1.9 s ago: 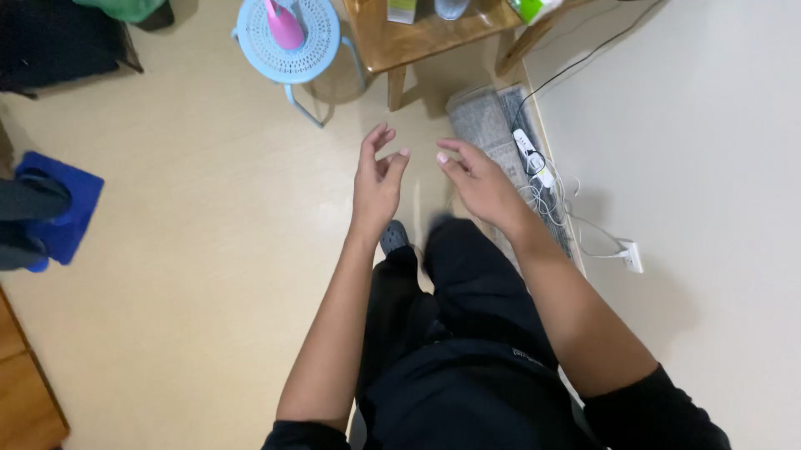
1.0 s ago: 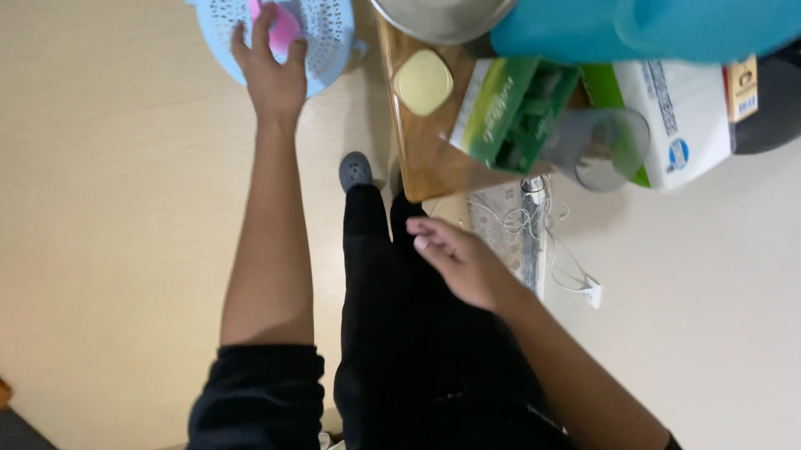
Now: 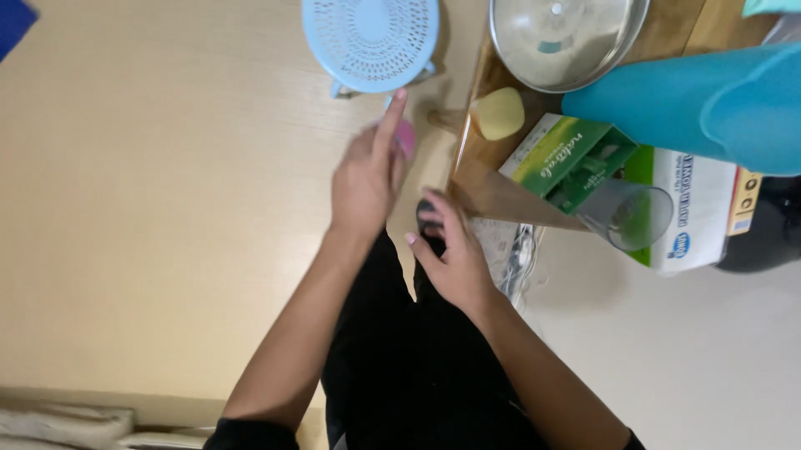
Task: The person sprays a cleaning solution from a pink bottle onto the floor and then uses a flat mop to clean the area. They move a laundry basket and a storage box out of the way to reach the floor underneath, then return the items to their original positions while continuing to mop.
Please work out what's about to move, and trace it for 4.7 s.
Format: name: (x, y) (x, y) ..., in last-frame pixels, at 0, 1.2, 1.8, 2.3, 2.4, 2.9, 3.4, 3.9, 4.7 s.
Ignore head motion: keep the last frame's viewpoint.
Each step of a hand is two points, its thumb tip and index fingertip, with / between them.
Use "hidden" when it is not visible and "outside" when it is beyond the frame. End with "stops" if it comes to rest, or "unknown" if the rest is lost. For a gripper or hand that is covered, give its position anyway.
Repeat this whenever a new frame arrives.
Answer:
pink spray bottle: (402, 135) outside outside outside outside outside outside outside outside
left hand: (395, 144)/(401, 91) outside outside outside outside outside outside outside outside
right hand: (409, 238)/(424, 195) outside outside outside outside outside outside outside outside

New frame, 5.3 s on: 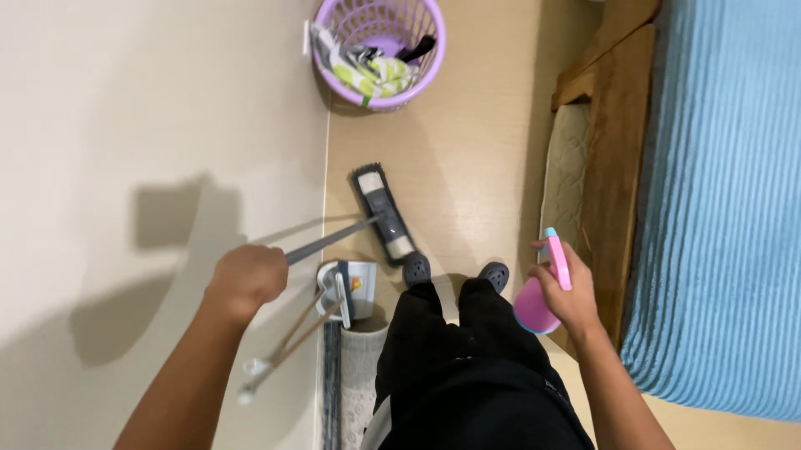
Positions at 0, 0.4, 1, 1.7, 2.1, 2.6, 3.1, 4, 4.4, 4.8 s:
pink spray bottle: (542, 292) (556, 306) (537, 290) (528, 291) (527, 294) (528, 289) (536, 290) (535, 299) stops
flat mop with gray handle: (378, 219) (456, 196) (470, 196) (478, 198) stops
left hand: (265, 273)/(265, 278) (379, 310)/(398, 285) (477, 299)/(485, 271) (511, 239)/(507, 250) (528, 245)/(538, 253) (535, 245)/(543, 249) (544, 238)/(542, 247) (543, 253)/(556, 255) (540, 251)/(541, 255) (546, 248)/(549, 254)
right hand: (534, 269)/(535, 246) (560, 259)/(558, 257) (543, 245)/(543, 251) (527, 258)/(529, 255) (521, 266)/(519, 262) (526, 265)/(536, 249) (531, 262)/(539, 248) (533, 277)/(537, 261) (532, 275)/(540, 254) (538, 274)/(541, 263)

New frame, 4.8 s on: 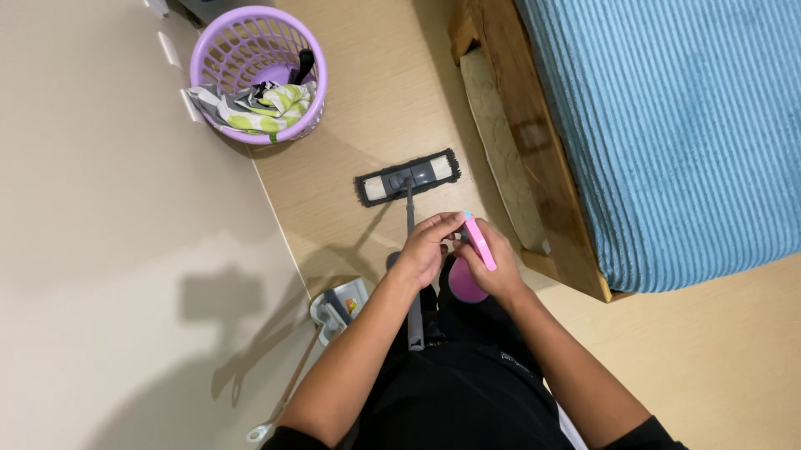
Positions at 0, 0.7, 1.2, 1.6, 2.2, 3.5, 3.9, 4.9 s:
pink spray bottle: (473, 267) (481, 266) (483, 259) (480, 253) (481, 253) (474, 261) stops
left hand: (459, 217)/(467, 220) (448, 235)/(442, 223) (447, 267)/(437, 238) (420, 287)/(409, 253) (448, 268)/(445, 257) (440, 245)/(437, 238) stops
right hand: (460, 245)/(461, 233) (471, 221)/(475, 221) (479, 214)/(483, 217) (477, 216)/(479, 214) (476, 213)/(480, 218) (470, 219)/(474, 224) stops

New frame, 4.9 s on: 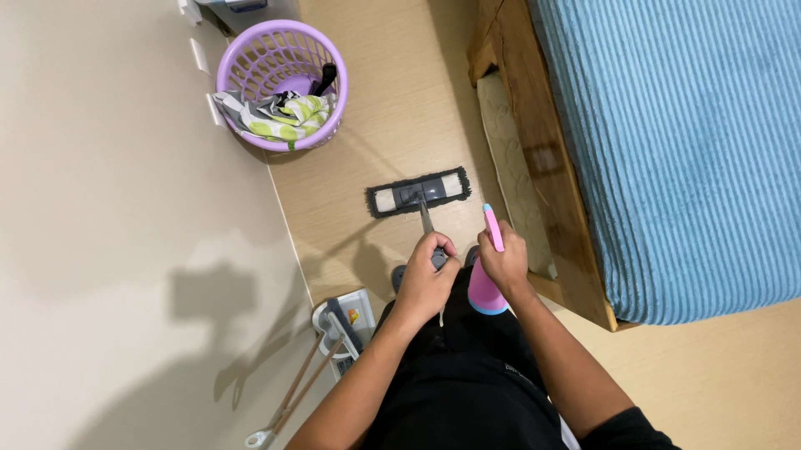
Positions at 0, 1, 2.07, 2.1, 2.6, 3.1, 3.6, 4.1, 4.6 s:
pink spray bottle: (487, 275) (480, 272) (479, 255) (479, 254) (489, 222) (534, 211) (572, 175) (563, 162) (562, 157)
flat mop with gray handle: (422, 200) (420, 199) (418, 200) (418, 200) (423, 193) (480, 139) (502, 127) (497, 116) (493, 121)
left hand: (455, 260)/(450, 254) (452, 260)/(447, 253) (455, 269)/(449, 261) (455, 270)/(449, 261) (453, 253)/(451, 247) (544, 154)/(549, 147) (546, 118)/(536, 93) (521, 128)/(517, 118) (534, 137)/(533, 125)
right hand: (483, 232)/(489, 238) (469, 225)/(480, 235) (467, 207)/(473, 217) (468, 205)/(474, 217) (480, 178)/(486, 191) (522, 190)/(520, 185) (554, 150)/(549, 141) (555, 126)/(560, 136) (555, 120)/(562, 126)

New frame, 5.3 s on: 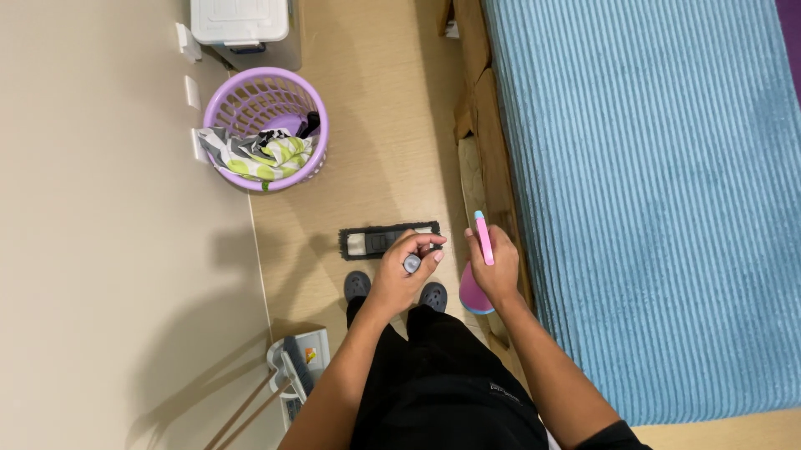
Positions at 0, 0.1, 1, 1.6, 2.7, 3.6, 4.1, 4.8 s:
pink spray bottle: (478, 274) (478, 277) (480, 289) (476, 298) (455, 304) (283, 239) (291, 249) (289, 250)
flat mop with gray handle: (389, 241) (389, 242) (392, 245) (393, 251) (382, 242) hidden hidden (346, 251)
left hand: (441, 256)/(443, 242) (441, 255)/(443, 242) (453, 265)/(455, 252) (464, 272)/(468, 258) (423, 264)/(426, 253) unknown
right hand: (471, 231)/(483, 246) (471, 232)/(481, 247) (469, 236)/(478, 254) (467, 257)/(472, 259) (445, 262)/(455, 277) (278, 239)/(279, 227) (295, 258)/(293, 247) (452, 406)/(442, 402)

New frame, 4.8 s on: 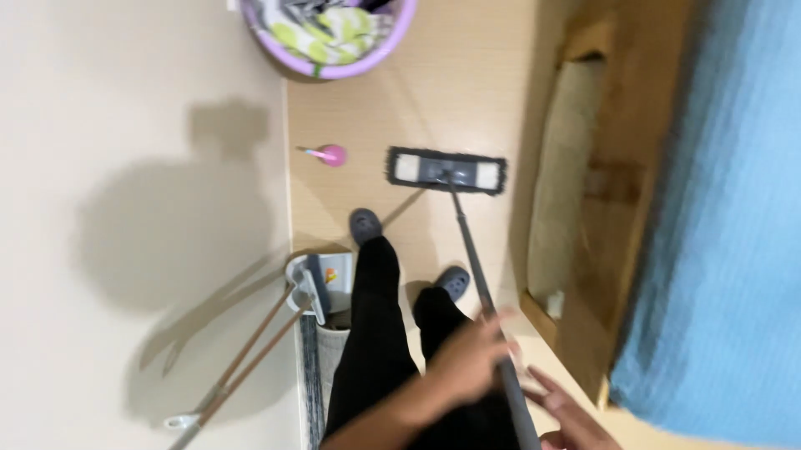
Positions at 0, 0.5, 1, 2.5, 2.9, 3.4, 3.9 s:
flat mop with gray handle: (448, 179) (479, 208) (492, 182) outside outside outside outside
left hand: (501, 363)/(512, 355) (520, 415)/(522, 398) (492, 379)/(509, 369) (514, 153)/(555, 124) (558, 81)/(596, 53) outside outside
right hand: (547, 391)/(526, 379) outside/(523, 445) (510, 447)/(520, 420) (561, 157)/(566, 149) (611, 54)/(609, 54) outside outside

